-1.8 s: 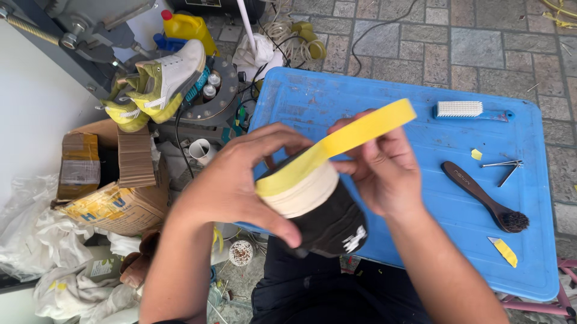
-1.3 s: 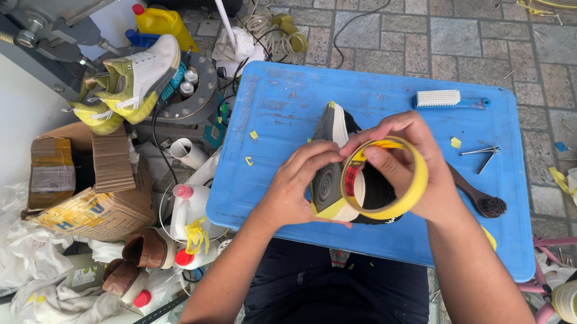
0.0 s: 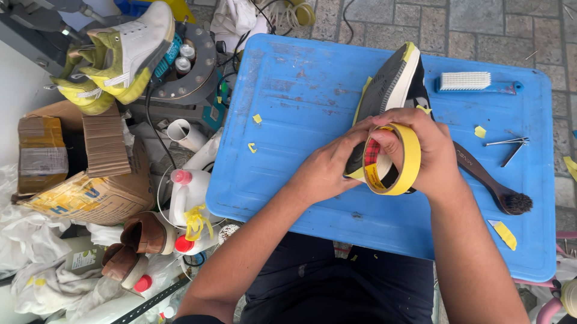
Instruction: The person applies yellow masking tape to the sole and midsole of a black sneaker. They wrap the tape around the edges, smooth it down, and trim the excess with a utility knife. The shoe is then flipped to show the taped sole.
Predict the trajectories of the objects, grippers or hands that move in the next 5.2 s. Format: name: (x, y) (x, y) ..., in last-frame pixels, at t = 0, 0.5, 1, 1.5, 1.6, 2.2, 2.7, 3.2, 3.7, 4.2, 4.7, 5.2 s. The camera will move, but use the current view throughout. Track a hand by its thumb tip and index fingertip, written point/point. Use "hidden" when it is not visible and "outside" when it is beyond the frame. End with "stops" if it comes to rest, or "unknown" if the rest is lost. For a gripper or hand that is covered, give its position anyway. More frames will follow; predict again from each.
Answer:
black sneaker with white midsole: (393, 117) (417, 107) (418, 109) (421, 114) (422, 114) (424, 117) (417, 106) (409, 90) (401, 79) (398, 76) (398, 76) (405, 78)
roll of yellow masking tape: (391, 159) (378, 145) (398, 136) (404, 141) (405, 141) (408, 143) (397, 131) (388, 117) (378, 107) (373, 104) (370, 104) (377, 105)
left hand: (371, 178)/(367, 133) (367, 170)/(367, 138) (371, 157)/(369, 152) (375, 161)/(373, 157) (376, 161)/(373, 158) (379, 164)/(376, 160) (371, 155)/(372, 134) (362, 144)/(364, 127) (354, 136)/(352, 118) (349, 135)/(348, 117) (349, 133)/(347, 117) (355, 132)/(353, 115)
right hand: (373, 135)/(378, 121) (377, 126)/(373, 117) (391, 113)/(389, 110) (399, 119)/(397, 115) (401, 120)/(398, 115) (404, 121)/(401, 118) (393, 108)/(390, 105) (384, 93)/(382, 90) (372, 82)/(371, 78) (369, 79)/(367, 76) (368, 79)/(367, 73) (375, 79)/(371, 73)

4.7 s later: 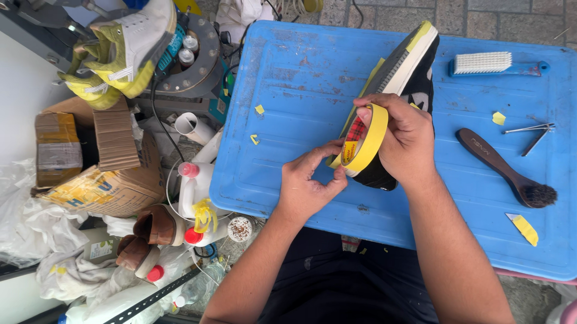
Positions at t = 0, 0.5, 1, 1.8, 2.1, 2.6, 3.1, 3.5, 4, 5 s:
black sneaker with white midsole: (395, 106) (403, 108) (407, 113) (394, 97) (388, 87) (388, 83) (390, 83) (390, 82) (396, 85) (407, 100)
roll of yellow masking tape: (364, 138) (373, 138) (368, 146) (361, 126) (356, 116) (355, 111) (355, 111) (358, 110) (363, 113) (372, 123)
left hand: (343, 166)/(340, 150) (350, 165)/(347, 147) (347, 172)/(346, 156) (343, 159)/(344, 141) (341, 149)/(340, 134) (341, 145)/(338, 134) (342, 144)/(340, 134) (346, 143)/(341, 133) (352, 144)/(347, 135) (414, 176)/(348, 133)
right hand: (361, 111)/(360, 104) (369, 110)/(365, 103) (362, 130)/(357, 117) (355, 108)/(353, 95) (348, 97)/(349, 84) (347, 93)/(349, 80) (349, 93)/(350, 79) (353, 92)/(354, 80) (358, 95)/(359, 83) (370, 109)/(370, 93)

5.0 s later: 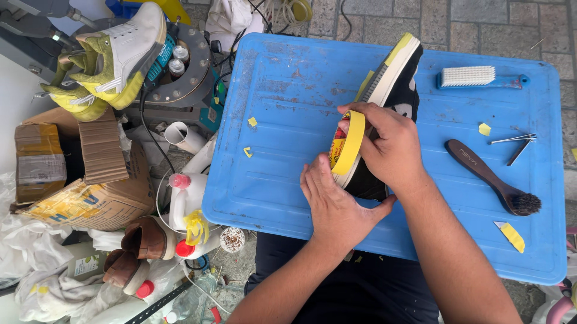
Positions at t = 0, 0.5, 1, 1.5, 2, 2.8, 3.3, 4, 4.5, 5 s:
black sneaker with white midsole: (383, 119) (377, 183) (370, 182) (360, 169) (361, 150) (366, 141) (366, 137) (365, 138) (372, 140) (371, 140)
roll of yellow masking tape: (347, 142) (330, 158) (337, 163) (338, 153) (341, 138) (347, 129) (341, 124) (347, 133) (352, 135) (343, 137)
left hand: (393, 197)/(319, 155) (332, 246)/(293, 154) (303, 175)/(304, 165) (299, 165)/(299, 158) (303, 150)/(301, 142) (309, 141)/(308, 135) (306, 139)/(305, 130) (309, 139)/(306, 133) (317, 144)/(314, 136) (317, 153)/(310, 138)
right hand: (345, 126)/(344, 110) (350, 158)/(352, 138) (346, 152)/(354, 139) (345, 134)/(351, 125) (349, 119)/(353, 110) (354, 113)/(362, 102) (337, 123)/(361, 102) (344, 119)/(366, 109) (349, 121)/(373, 112) (346, 118)/(361, 110)

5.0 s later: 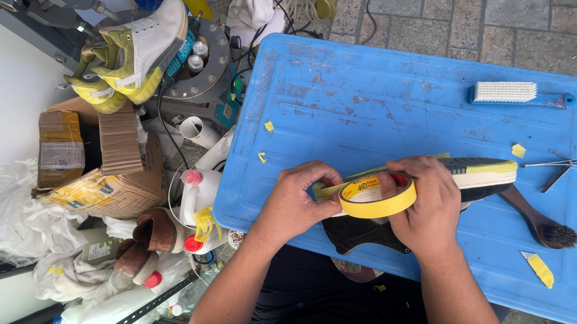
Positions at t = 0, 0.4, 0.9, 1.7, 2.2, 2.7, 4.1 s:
black sneaker with white midsole: (408, 202) (402, 201) (399, 191) (406, 195) stops
roll of yellow masking tape: (377, 194) (375, 193) (386, 179) (394, 182) stops
left hand: (345, 205)/(338, 187) (337, 197)/(333, 187) (336, 187)/(330, 180) (349, 188)/(341, 182) (345, 185)/(344, 181) (345, 186)/(343, 180) (350, 186)/(341, 183)
right hand: (381, 172)/(400, 169) (380, 171)/(398, 170) (392, 157)/(412, 159) (400, 160)/(422, 164) (399, 160)/(423, 164) (398, 160)/(423, 165) (390, 165)/(425, 164)

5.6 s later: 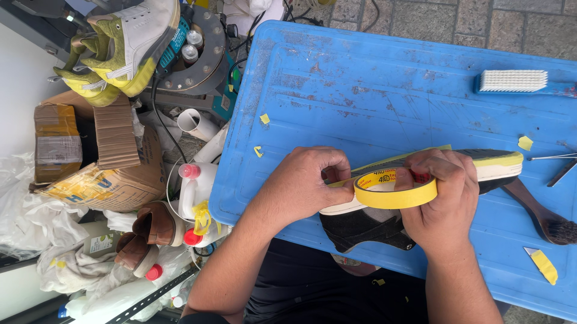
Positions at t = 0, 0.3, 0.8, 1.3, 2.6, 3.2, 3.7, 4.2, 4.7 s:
black sneaker with white midsole: (410, 197) (410, 197) (408, 198) (413, 204) (420, 208) (424, 208) (406, 225) (390, 237) (403, 216)
roll of yellow masking tape: (395, 186) (390, 188) (395, 186) (419, 192) (436, 196) (440, 200) (422, 217) (416, 222) (430, 204)
left hand: (352, 195)/(344, 184) (351, 198)/(340, 183) (350, 191)/(345, 177) (360, 197)/(360, 186) (373, 202)/(370, 192) (382, 252)/(368, 184) (344, 267)/(352, 191) (345, 215)/(359, 186) (369, 188)/(369, 178)
right hand: (400, 166)/(424, 166) (399, 164)/(421, 168) (405, 161)/(428, 165) (428, 173)/(433, 169) (421, 174)/(458, 175) (429, 177)/(463, 180) (423, 198)/(451, 199) (427, 223)/(449, 224) (420, 195)/(464, 208)

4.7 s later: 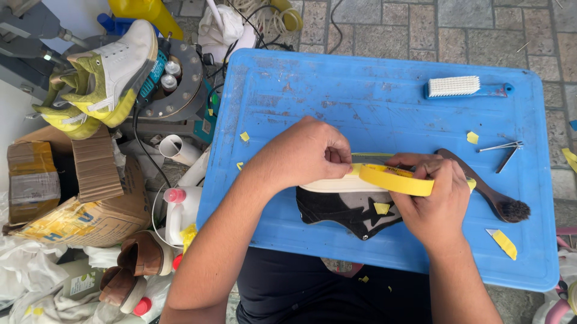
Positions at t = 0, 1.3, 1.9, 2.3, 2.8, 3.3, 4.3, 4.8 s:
black sneaker with white midsole: (377, 192) (377, 175) (380, 174) (379, 176) (380, 178) (381, 176) (376, 165) (378, 162)
roll of yellow masking tape: (397, 179) (391, 167) (397, 167) (398, 169) (410, 172) (425, 173) (423, 159) (423, 159)
left hand: (347, 171)/(346, 164) (345, 162)/(340, 154) (353, 161)/(350, 153) (350, 163)/(345, 155) (348, 165)/(342, 156) (348, 163)/(343, 155) (348, 152)/(344, 149) (351, 149)/(347, 146)
right hand: (389, 174)/(421, 178) (385, 154)/(416, 161) (390, 154)/(421, 159) (398, 152)/(426, 161) (415, 159)/(443, 161) (435, 157)/(443, 153) (441, 153)/(445, 137) (442, 149)/(446, 133)

